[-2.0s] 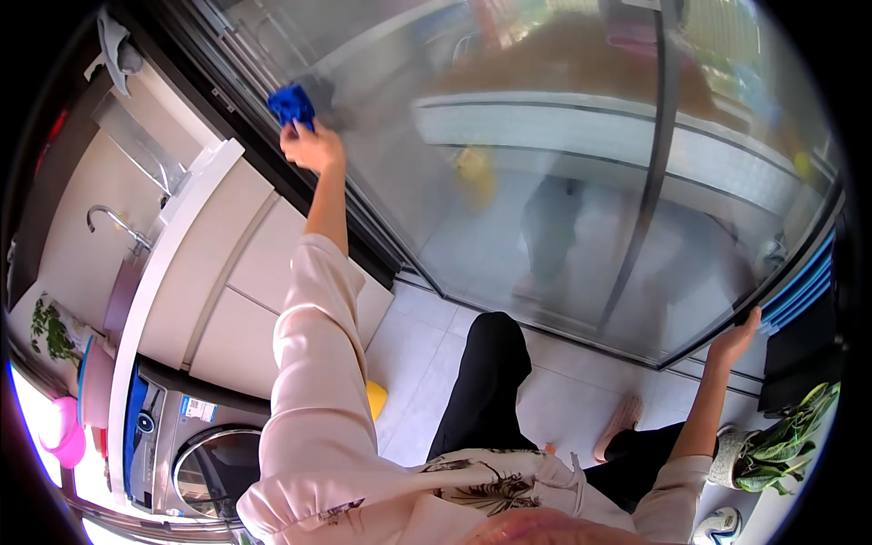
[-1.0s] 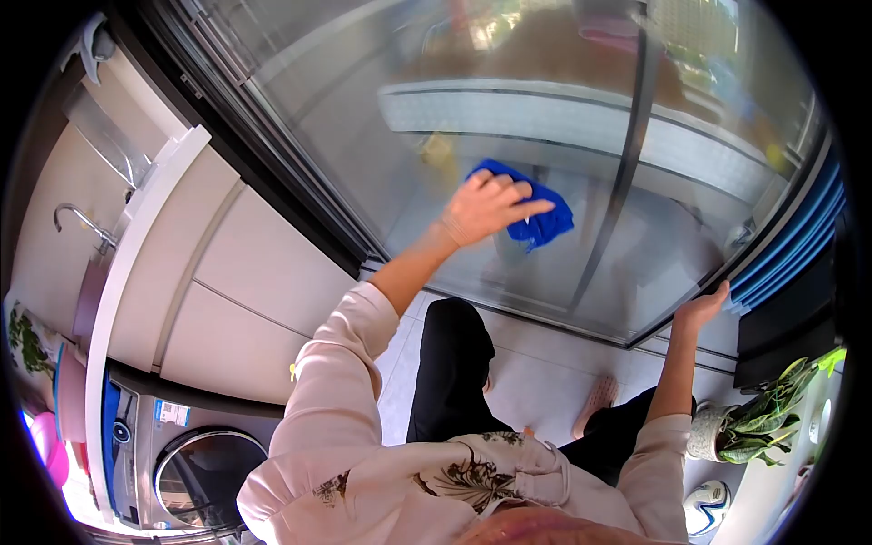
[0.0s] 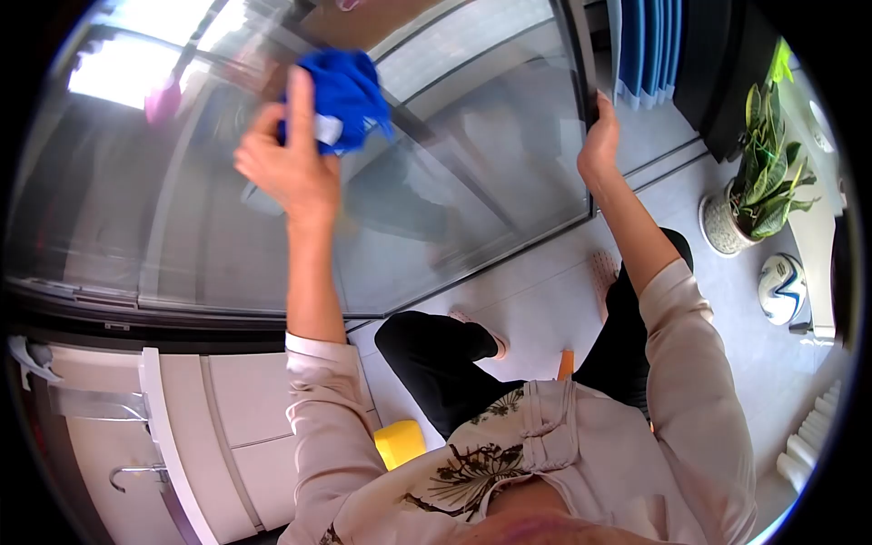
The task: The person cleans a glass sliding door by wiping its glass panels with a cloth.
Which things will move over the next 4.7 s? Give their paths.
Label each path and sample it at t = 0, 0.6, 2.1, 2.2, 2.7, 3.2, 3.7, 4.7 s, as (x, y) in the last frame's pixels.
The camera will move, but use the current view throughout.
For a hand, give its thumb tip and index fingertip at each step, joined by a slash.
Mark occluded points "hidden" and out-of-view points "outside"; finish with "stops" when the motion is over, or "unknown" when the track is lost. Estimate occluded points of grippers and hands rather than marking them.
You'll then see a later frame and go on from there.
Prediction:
blue cleaning cloth: (341, 99) (544, 173) (404, 113) (513, 151) (420, 246) (359, 289) (322, 316) (303, 309)
left hand: (316, 138)/(308, 75) (541, 183)/(563, 167) (440, 107)/(465, 57) (497, 153)/(531, 131) (425, 256)/(441, 242) (159, 272)/(136, 271) (311, 303)/(326, 308) (305, 303)/(307, 309)
right hand: (604, 99)/(588, 87) (617, 94)/(587, 88) (598, 78)/(582, 76) (601, 79)/(588, 76) (594, 77)/(587, 77) (594, 111)/(604, 93) (640, 222)/(648, 209) (637, 221)/(648, 213)

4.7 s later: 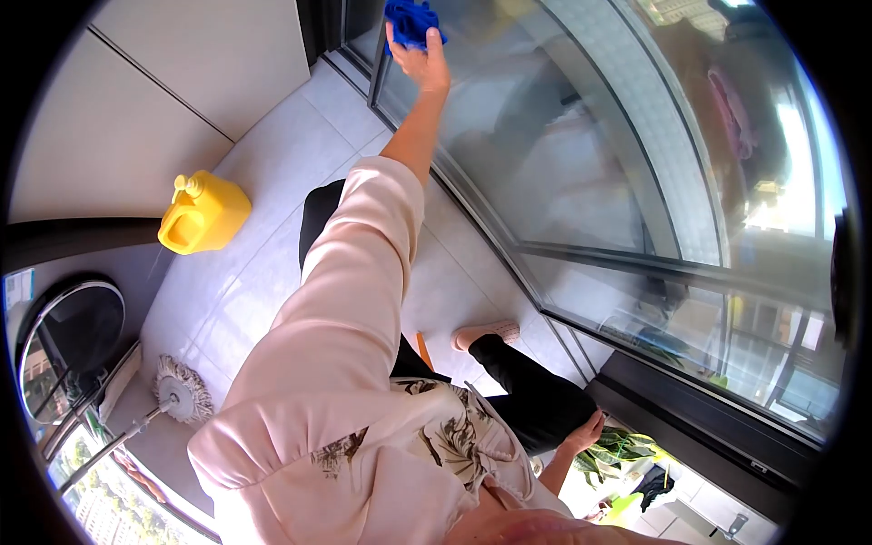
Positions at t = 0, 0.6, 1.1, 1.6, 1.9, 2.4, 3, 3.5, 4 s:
blue cleaning cloth: (413, 23) (408, 113) (668, 189) (520, 134) (423, 152) (495, 190) (605, 218) (484, 232) (497, 240)
left hand: (434, 31)/(407, 26) (423, 101)/(431, 110) (674, 247)/(696, 203) (546, 162)/(543, 130) (440, 154)/(435, 155) (513, 184)/(518, 187) (597, 251)/(614, 239) (497, 236)/(491, 230) (506, 235)/(502, 235)
right hand: (601, 411)/(597, 407) (599, 412)/(598, 407) (593, 424)/(591, 418) (594, 425)/(589, 418) (598, 422)/(591, 415) (598, 423)/(593, 414) (592, 430)/(587, 420) (596, 424)/(590, 415) (592, 432)/(588, 422)

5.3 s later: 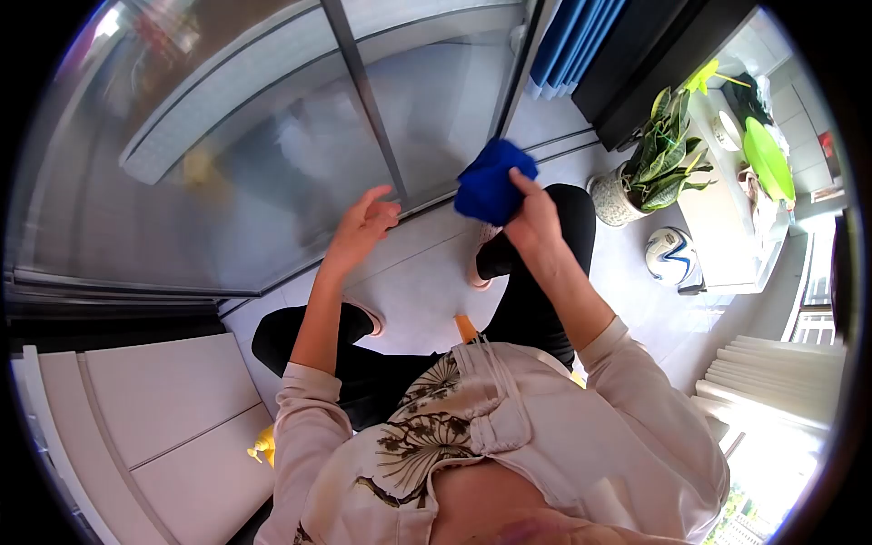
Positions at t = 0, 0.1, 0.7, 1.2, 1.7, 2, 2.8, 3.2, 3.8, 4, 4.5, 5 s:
blue cleaning cloth: (493, 183) (565, 85) (359, 140) (396, 209) (455, 216) (463, 162) hidden hidden outside hidden outside (448, 220)
left hand: (393, 212)/(393, 195) (371, 212)/(373, 198) (406, 289)/(406, 279) (373, 283)/(374, 273) (383, 265)/(380, 256) (395, 256)/(392, 248) (389, 252)/(395, 246) (382, 249)/(385, 240) (400, 279)/(400, 260) (404, 272)/(404, 256) (415, 264)/(417, 246) (417, 276)/(420, 258)
right hand: (512, 169)/(505, 162) (573, 88)/(575, 71) (379, 145)/(345, 150) (406, 216)/(384, 215) (462, 203)/(464, 212) (470, 141)/(452, 132) unknown

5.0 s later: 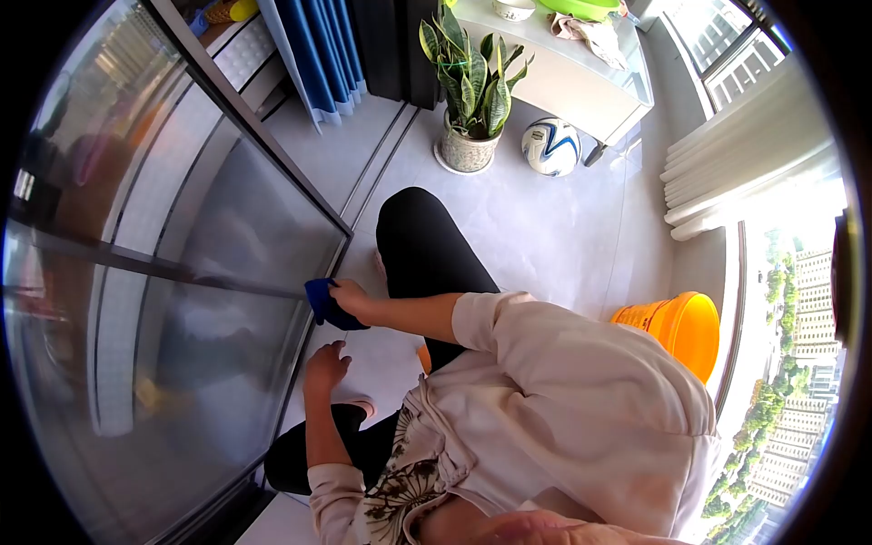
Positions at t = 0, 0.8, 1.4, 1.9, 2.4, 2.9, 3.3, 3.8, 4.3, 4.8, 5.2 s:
blue cleaning cloth: (331, 304) (302, 355) (72, 352) (182, 310) (98, 228) (245, 307) hidden (122, 181) (214, 288) (140, 123) (304, 343)
left hand: (349, 361)/(340, 344) (292, 366)/(289, 358) (93, 337)/(72, 359) (187, 344)/(174, 301) (129, 247)/(107, 224) (224, 337)/(228, 291) unknown
right hand: (327, 285)/(322, 290) (300, 339)/(299, 332) (309, 351)/(309, 341) (334, 351)/(327, 350) (342, 355)/(336, 353) (345, 363)/(339, 359) (345, 367)/(338, 363) (348, 375)/(339, 365) (349, 365)/(342, 361) (352, 362)/(345, 357) (347, 345)/(341, 336)

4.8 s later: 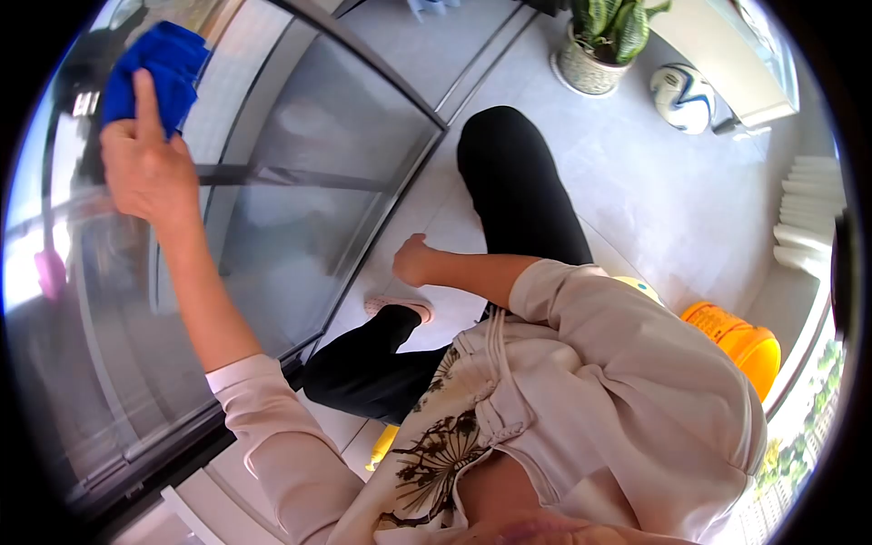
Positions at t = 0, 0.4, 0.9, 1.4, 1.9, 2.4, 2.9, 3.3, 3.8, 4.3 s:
blue cleaning cloth: (155, 79) (373, 249) (371, 259) (152, 61) hidden hidden hidden hidden hidden (116, 283)
left hand: (158, 133)/(153, 69) (353, 246)/(354, 232) (359, 255)/(363, 244) (355, 248)/(356, 234) (382, 248)/(380, 236) (381, 269)/(381, 253) (381, 253)/(380, 242) (389, 239)/(390, 231) (385, 249)/(383, 238) (378, 253)/(378, 244)
right hand: (419, 277)/(413, 269) (416, 261)/(413, 249) (368, 259)/(376, 251) (153, 109)/(156, 27) unknown

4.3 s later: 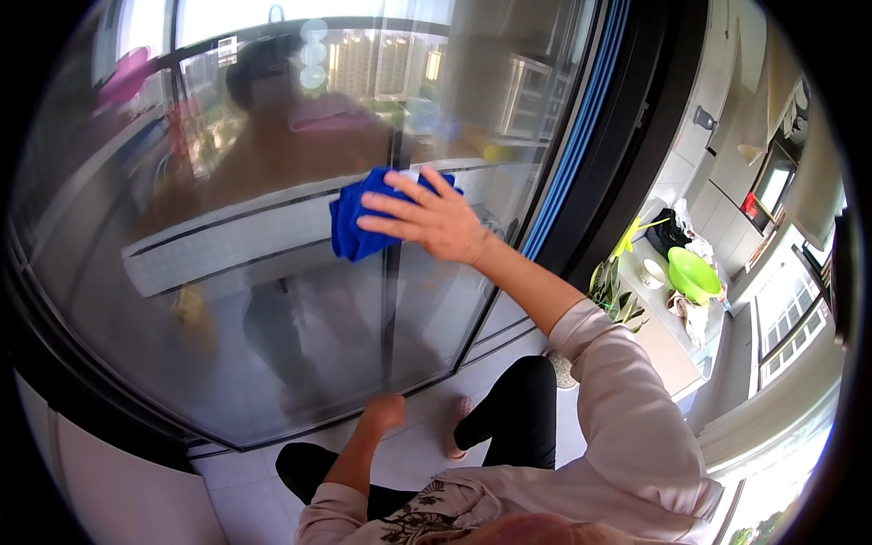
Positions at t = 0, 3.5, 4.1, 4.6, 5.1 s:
blue cleaning cloth: (379, 213) hidden hidden (392, 118) (396, 182)

